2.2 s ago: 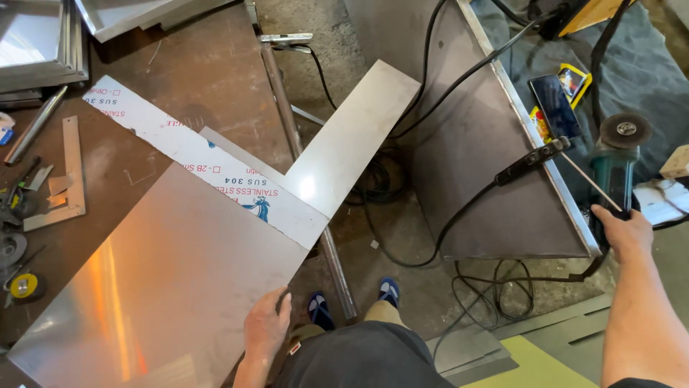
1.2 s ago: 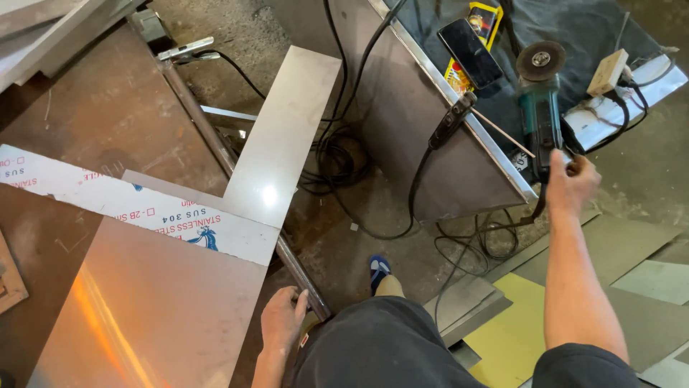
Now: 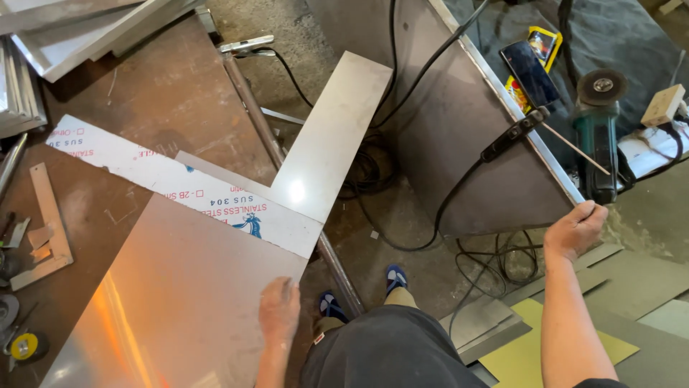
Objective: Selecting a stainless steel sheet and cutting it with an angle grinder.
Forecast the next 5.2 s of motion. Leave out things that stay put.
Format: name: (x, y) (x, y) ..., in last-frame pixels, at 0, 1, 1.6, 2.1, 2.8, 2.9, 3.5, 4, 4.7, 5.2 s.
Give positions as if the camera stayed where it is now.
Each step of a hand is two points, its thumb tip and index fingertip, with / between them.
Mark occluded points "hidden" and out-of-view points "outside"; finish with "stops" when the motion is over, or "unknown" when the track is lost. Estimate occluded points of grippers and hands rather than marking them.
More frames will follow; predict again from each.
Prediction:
teal angle grinder: (598, 131) (598, 131) (598, 131) (598, 131) (598, 131) (598, 131) (598, 131) (598, 131) (598, 131) (582, 135)
left hand: (296, 285)/(290, 281) (267, 282)/(232, 265) (267, 284)/(232, 268) (267, 285)/(231, 268) (267, 283)/(232, 266) (267, 283)/(232, 266) (330, 311)/(322, 284) (198, 143)/(185, 136) (239, 263)/(225, 264) (287, 282)/(280, 283)
right hand: (593, 201)/(586, 208) (611, 192)/(607, 195) (611, 190)/(606, 196) (609, 185)/(604, 195) (610, 189)/(603, 197) (610, 188)/(603, 197) (428, 326)/(444, 295) (286, 168)/(294, 159) (646, 217)/(640, 222) (546, 167)/(581, 160)

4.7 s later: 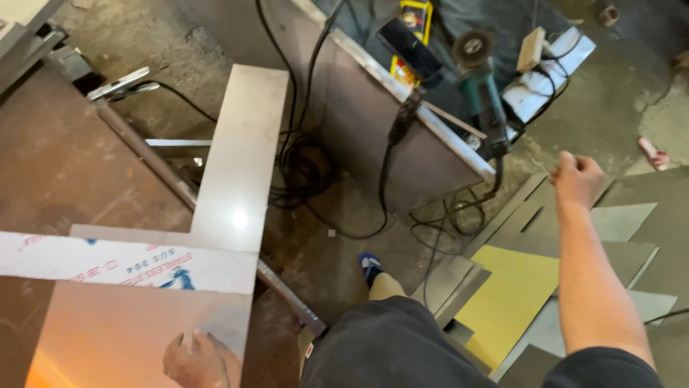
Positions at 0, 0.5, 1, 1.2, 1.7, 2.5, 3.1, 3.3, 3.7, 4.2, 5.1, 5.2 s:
teal angle grinder: (482, 93) (483, 103) (511, 106) (567, 133) (523, 271) (275, 387) (337, 310) (326, 297) (310, 250) (336, 228) (320, 239) (319, 241)
steel strip with white printed film: (113, 263) (113, 263) (113, 263) (113, 263) (113, 263) (113, 263) (113, 263) (113, 263) (113, 263) (161, 297) (179, 289) (178, 291)
left hand: (202, 331)/(188, 337) (257, 334)/(250, 337) (259, 320)/(251, 314) (263, 322)/(246, 303) (411, 298)/(400, 262) (324, 329)/(327, 312) (375, 277)/(368, 272) (374, 266)/(370, 259) (314, 282)/(291, 276) (270, 306)/(215, 276) (271, 305)/(209, 275) (271, 305)/(209, 274)
right hand: (564, 157)/(562, 161) (469, 135)/(497, 119) (501, 138)/(505, 133) (555, 171)/(557, 162) (538, 289)/(532, 245) (357, 363)/(334, 333) (397, 300)/(384, 302) (395, 282)/(386, 291) (381, 259)/(378, 260) (400, 241)/(404, 241) (389, 244)/(389, 213) (388, 244)/(389, 213)

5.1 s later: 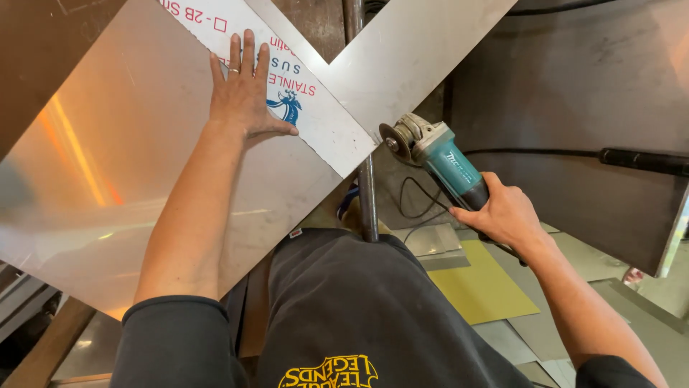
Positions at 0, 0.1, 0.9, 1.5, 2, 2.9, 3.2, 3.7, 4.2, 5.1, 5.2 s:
teal angle grinder: (448, 165) (446, 165) (451, 165) (446, 163) (446, 162) (437, 160) (431, 154) (389, 109) (327, 40) outside outside
steel strip with white printed film: (221, 24) (218, 25) (212, 28) (205, 26) (206, 25) (205, 35) (196, 28) (172, 7) outside outside outside
left hand: (293, 141)/(261, 44) (294, 141)/(262, 43) (295, 152)/(318, 90) (294, 150)/(319, 88) (282, 133)/(255, 42) (283, 138)/(257, 45) (282, 134)/(257, 42) (279, 129)/(259, 38) (276, 127)/(258, 40) stops
right hand: (454, 213)/(481, 187) (453, 212)/(481, 186) (457, 212)/(484, 185) (453, 210)/(479, 184) (453, 209)/(480, 180) (449, 209)/(477, 182) (443, 203)/(470, 173) (399, 160)/(431, 130) (342, 99)/(375, 70) (279, 16)/outside (274, 12)/outside

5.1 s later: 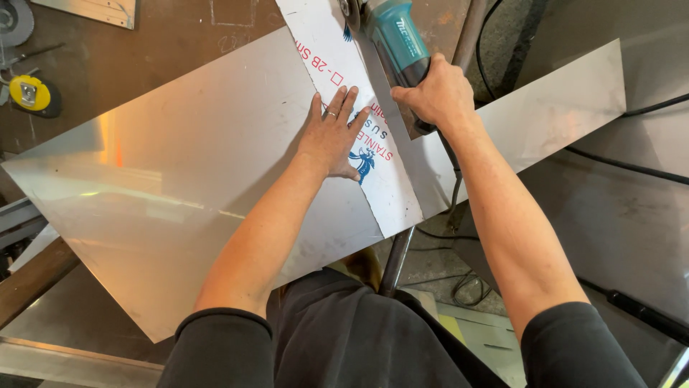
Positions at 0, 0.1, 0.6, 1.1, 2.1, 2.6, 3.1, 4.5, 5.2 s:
teal angle grinder: (396, 37) (393, 33) (397, 49) (432, 134) (486, 248) (472, 221) (437, 150) (408, 91) (467, 225)
steel strip with white printed film: (332, 67) (331, 65) (333, 74) (351, 97) (392, 107) (384, 100) (363, 87) (349, 73) (386, 93)
right hand: (395, 94)/(431, 76) (393, 89)/(428, 70) (398, 104)/(433, 85) (430, 185)/(463, 167) (488, 294)/(517, 276) (471, 267)/(503, 249) (433, 199)/(466, 183) (407, 142)/(441, 122) (465, 270)/(495, 256)

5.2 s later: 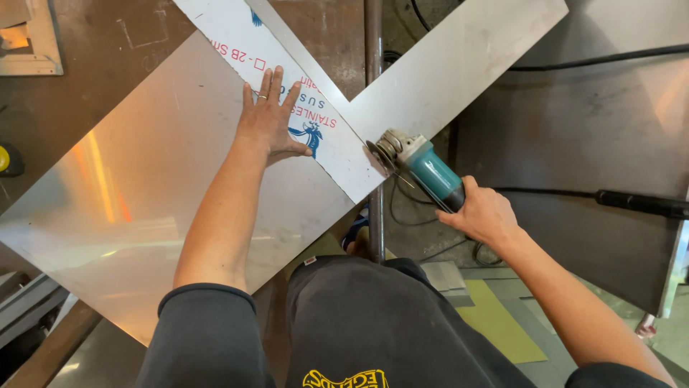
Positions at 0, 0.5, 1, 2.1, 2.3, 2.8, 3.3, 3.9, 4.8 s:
teal angle grinder: (430, 170) (482, 233) (489, 265) (488, 254) (486, 247) (484, 215) (468, 215) (402, 127) (416, 82)
L-shaped stainless steel sheet: (194, 167) (194, 167) (194, 167) (194, 167) (194, 167) (223, 187) (216, 190) (254, 190) (266, 155)
steel strip with white printed film: (253, 56) (246, 24) outside (217, 68) (212, 96) stops
left hand: (307, 161)/(296, 81) (298, 153)/(288, 75) (315, 91)/(255, 88) (316, 165)/(296, 141) (240, 215)/(209, 211) (160, 301)/(168, 322) (187, 279)/(148, 297) (208, 288)/(174, 300) (306, 271)/(297, 272)
right hand: (439, 214)/(466, 192) (460, 270)/(482, 256) (461, 286)/(467, 286) (474, 274)/(473, 279) (475, 264)/(472, 270) (477, 233)/(471, 241) (470, 233)/(469, 234) (418, 144)/(409, 160) (422, 109)/(431, 105)

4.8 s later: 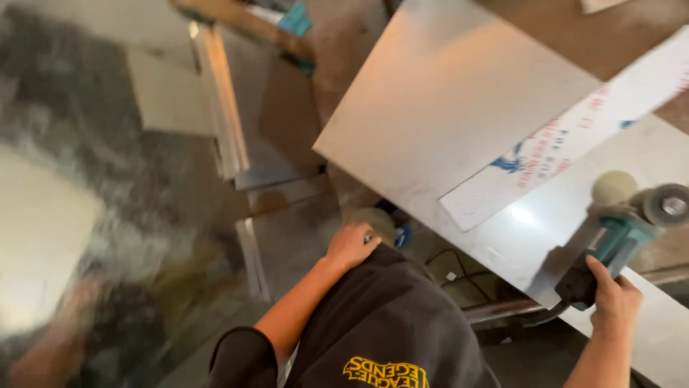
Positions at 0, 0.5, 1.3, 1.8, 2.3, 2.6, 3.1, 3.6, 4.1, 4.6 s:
teal angle grinder: (619, 242) (609, 238) (637, 236) stops
L-shaped stainless steel sheet: (501, 140) (501, 140) (501, 140) (501, 140) (501, 140) (501, 140) (501, 140) (480, 188) (483, 199) (485, 203)
wooden plank: (245, 22) (245, 22) (204, 110) (250, 102) (271, 180) (427, 349) outside outside outside outside
left hand: (378, 242)/(368, 234) (315, 191)/(307, 191) (220, 90)/(187, 90) (293, 57)/(265, 30) (316, 163)/(300, 119) (410, 218)/(414, 169) (486, 297)/(522, 258) (473, 286)/(508, 285) (483, 295)/(515, 300) (486, 298)/(516, 302)
right hand: (592, 260)/(595, 264) (583, 256)/(595, 264) (516, 279)/(535, 273) (497, 267)/(514, 261) (466, 260)/(477, 248) (408, 316)/(437, 250) outside outside outside outside

